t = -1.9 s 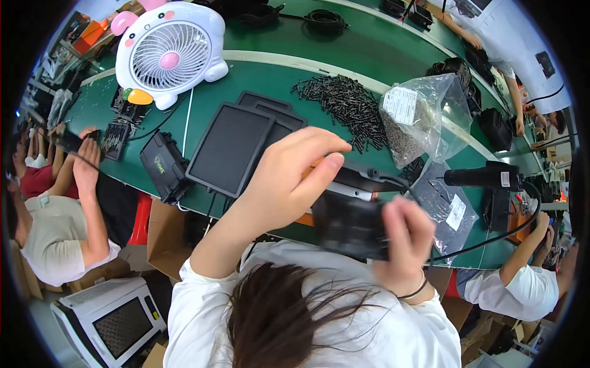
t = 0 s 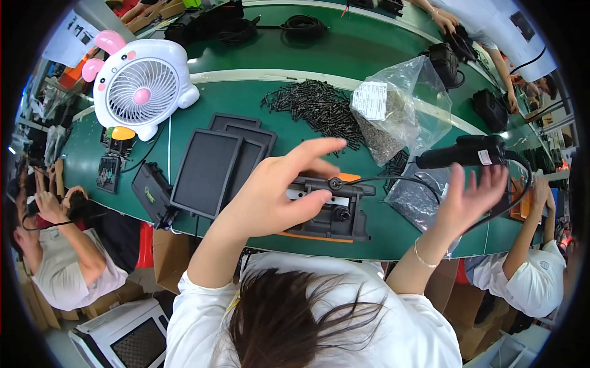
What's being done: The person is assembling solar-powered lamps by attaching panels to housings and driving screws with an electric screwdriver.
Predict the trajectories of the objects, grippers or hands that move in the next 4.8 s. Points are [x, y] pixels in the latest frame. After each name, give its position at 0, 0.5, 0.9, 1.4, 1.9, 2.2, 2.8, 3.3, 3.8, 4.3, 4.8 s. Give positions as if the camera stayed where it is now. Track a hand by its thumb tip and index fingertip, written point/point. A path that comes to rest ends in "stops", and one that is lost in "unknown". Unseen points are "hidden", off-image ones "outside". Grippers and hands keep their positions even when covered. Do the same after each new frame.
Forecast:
black electric screwdriver: [461, 154] [451, 159] [394, 152] [290, 137] [414, 122] [476, 154] [468, 168] [468, 168] [468, 168] [468, 168] [461, 202]
black solar panel with cable: [336, 187] [336, 187] [332, 186] [340, 184] [337, 178] [328, 179] [351, 216] [391, 190] [339, 183] [253, 178] [288, 184]
black lamp housing: [327, 218] [329, 219] [331, 220] [342, 218] [340, 212] [330, 211] [334, 265] [277, 237] [272, 270] [286, 221] [282, 211]
left hand: [323, 198]/[343, 154] [325, 195]/[339, 155] [329, 196]/[336, 158] [339, 196]/[340, 163] [343, 183]/[337, 161] [323, 162]/[326, 151] [327, 244]/[323, 223] [241, 223]/[251, 208] [247, 249]/[230, 261] [263, 219]/[263, 203] [325, 214]/[323, 204]

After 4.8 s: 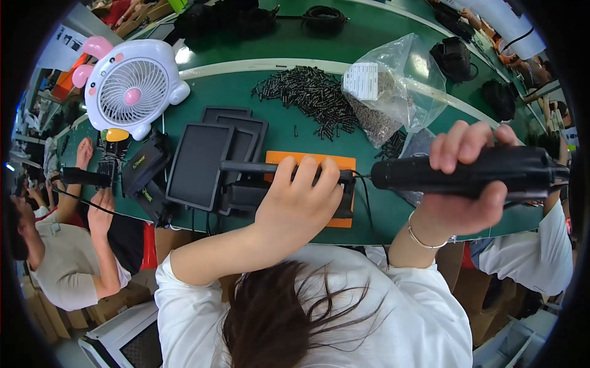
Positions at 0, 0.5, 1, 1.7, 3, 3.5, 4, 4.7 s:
black electric screwdriver: [461, 173] [450, 179] [494, 175] [446, 129] stops
black solar panel with cable: [281, 169] [282, 171] [289, 170] [357, 171] hidden hidden hidden hidden
black lamp housing: [277, 198] [277, 198] [309, 218] [344, 287] hidden hidden hidden hidden
black solar panel with cable: [200, 166] [200, 166] [200, 166] [200, 166] [198, 164] [330, 166] [324, 174] [309, 171]
black lamp housing: [146, 163] [146, 163] [146, 163] [146, 163] [146, 163] [145, 164] [108, 159] [333, 224]
left hand: [321, 198]/[318, 188] [322, 198]/[319, 189] [320, 205]/[320, 196] [281, 268]/[304, 267] [202, 214]/[208, 209] [167, 141]/[154, 147] [91, 179]/[95, 167] [261, 154]/[280, 143]
right hand: [490, 195]/[502, 124] [448, 200]/[465, 130] [531, 215]/[533, 201] [326, 132]/[313, 115] [240, 193]/[194, 156] [353, 179]/[354, 163] [279, 206]/[272, 139] [371, 224]/[365, 190]

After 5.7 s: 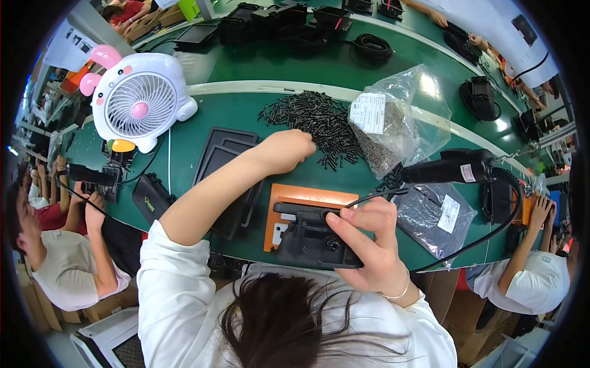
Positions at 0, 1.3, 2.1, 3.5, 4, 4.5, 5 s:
black electric screwdriver: [449, 169] [491, 211] [326, 202] [494, 220] [450, 195] stops
black solar panel with cable: [318, 212] [324, 211] [330, 211] [310, 210] [375, 246] [359, 254] [268, 198]
black lamp housing: [318, 244] [319, 245] [324, 246] [307, 244] [358, 297] [327, 320] [277, 227]
left hand: [301, 159]/[304, 156] [315, 219]/[331, 180] [323, 221]/[335, 182] [279, 242]/[274, 209] [338, 275]/[344, 261] [302, 285]/[299, 285] [291, 228]/[289, 218]
right hand: [334, 254]/[328, 220] [557, 260]/[554, 150] [543, 254]/[438, 91] [507, 200]/[497, 172] [393, 202]/[386, 195] [329, 178]/[317, 176] [438, 190]/[477, 175]

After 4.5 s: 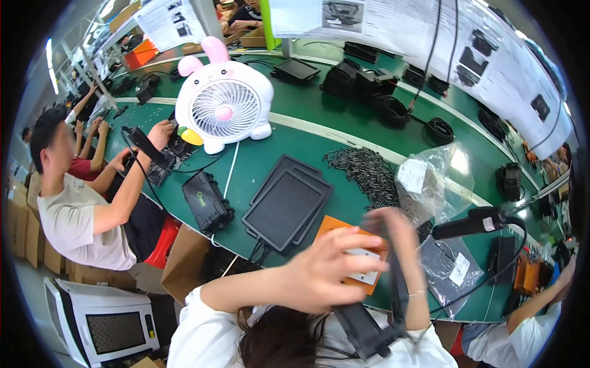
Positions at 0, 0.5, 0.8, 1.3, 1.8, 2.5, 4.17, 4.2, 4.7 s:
black electric screwdriver: [470, 224] [470, 224] [467, 244] [452, 241] [453, 246] [470, 233] stops
black solar panel with cable: [395, 276] [331, 222] [336, 229] [333, 230] [335, 233] [402, 291] hidden hidden hidden
black lamp housing: [361, 327] [333, 246] [333, 250] [331, 250] [332, 252] [391, 333] hidden hidden hidden
black solar panel with cable: [296, 69] [296, 69] [296, 69] [296, 69] [296, 69] [296, 69] [319, 75] [319, 75] [327, 72]
left hand: [351, 290]/[352, 287] [343, 250]/[344, 241] [349, 254]/[350, 246] [350, 255]/[351, 246] [349, 256]/[350, 248] [393, 321]/[399, 313] [280, 188]/[278, 179] [280, 189]/[278, 180] [279, 193]/[278, 184]
right hand: [382, 215]/[368, 215] [456, 239]/[486, 230] [475, 250]/[489, 223] [463, 270]/[473, 221] [461, 242]/[476, 218] [425, 239]/[425, 230] [315, 87]/[325, 78] [314, 92]/[326, 80] [330, 77]/[332, 73]

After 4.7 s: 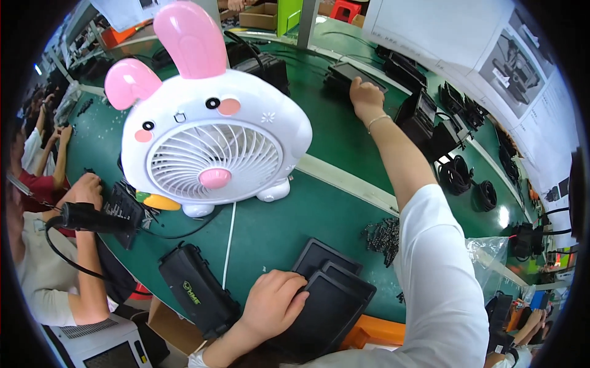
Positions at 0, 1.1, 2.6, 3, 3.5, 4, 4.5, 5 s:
black lamp housing: [198, 290] [198, 290] outside outside outside outside outside outside
black solar panel with cable: [355, 78] [356, 283] [402, 327] [409, 343] [409, 343] [411, 348] [398, 347] [393, 358]
black solar panel with cable: [348, 85] [333, 283] [315, 300] stops
left hand: [305, 294]/[303, 282] [302, 300]/[256, 224] unknown
right hand: [361, 88]/[364, 83] [385, 329]/[407, 307] [398, 335]/[406, 326] [409, 356]/[433, 342] outside [419, 367]/[437, 361] outside/[425, 367] outside

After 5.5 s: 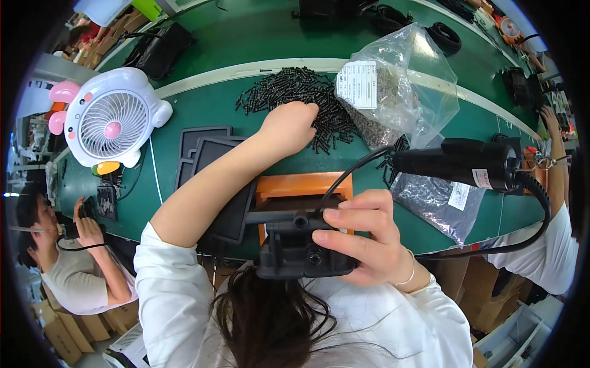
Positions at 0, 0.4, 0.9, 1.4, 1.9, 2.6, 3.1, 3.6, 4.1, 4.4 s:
black electric screwdriver: [456, 163] [456, 163] [456, 163] [530, 193] [358, 283] outside [327, 336] [429, 181] [424, 208] [520, 222]
black lamp housing: [304, 251] [305, 250] [310, 254] [299, 254] [298, 257] [292, 257] [288, 258] [280, 261] [280, 261] [273, 259]
black solar panel with cable: [295, 217] [298, 214] [315, 212] [310, 210] [310, 208] [313, 212] [309, 213] [304, 214] [294, 210] [251, 234]
left hand: [307, 126]/[308, 122] [308, 124]/[311, 114] [292, 227]/[303, 218] [300, 222]/[302, 190] [309, 219]/[299, 182] [319, 220]/[300, 180] [319, 221]/[299, 182] [312, 210]/[294, 178] [309, 204]/[293, 173] [203, 220]/[189, 191]
right hand: [327, 254]/[315, 234] [325, 254]/[316, 231] [368, 288]/[383, 215] unknown

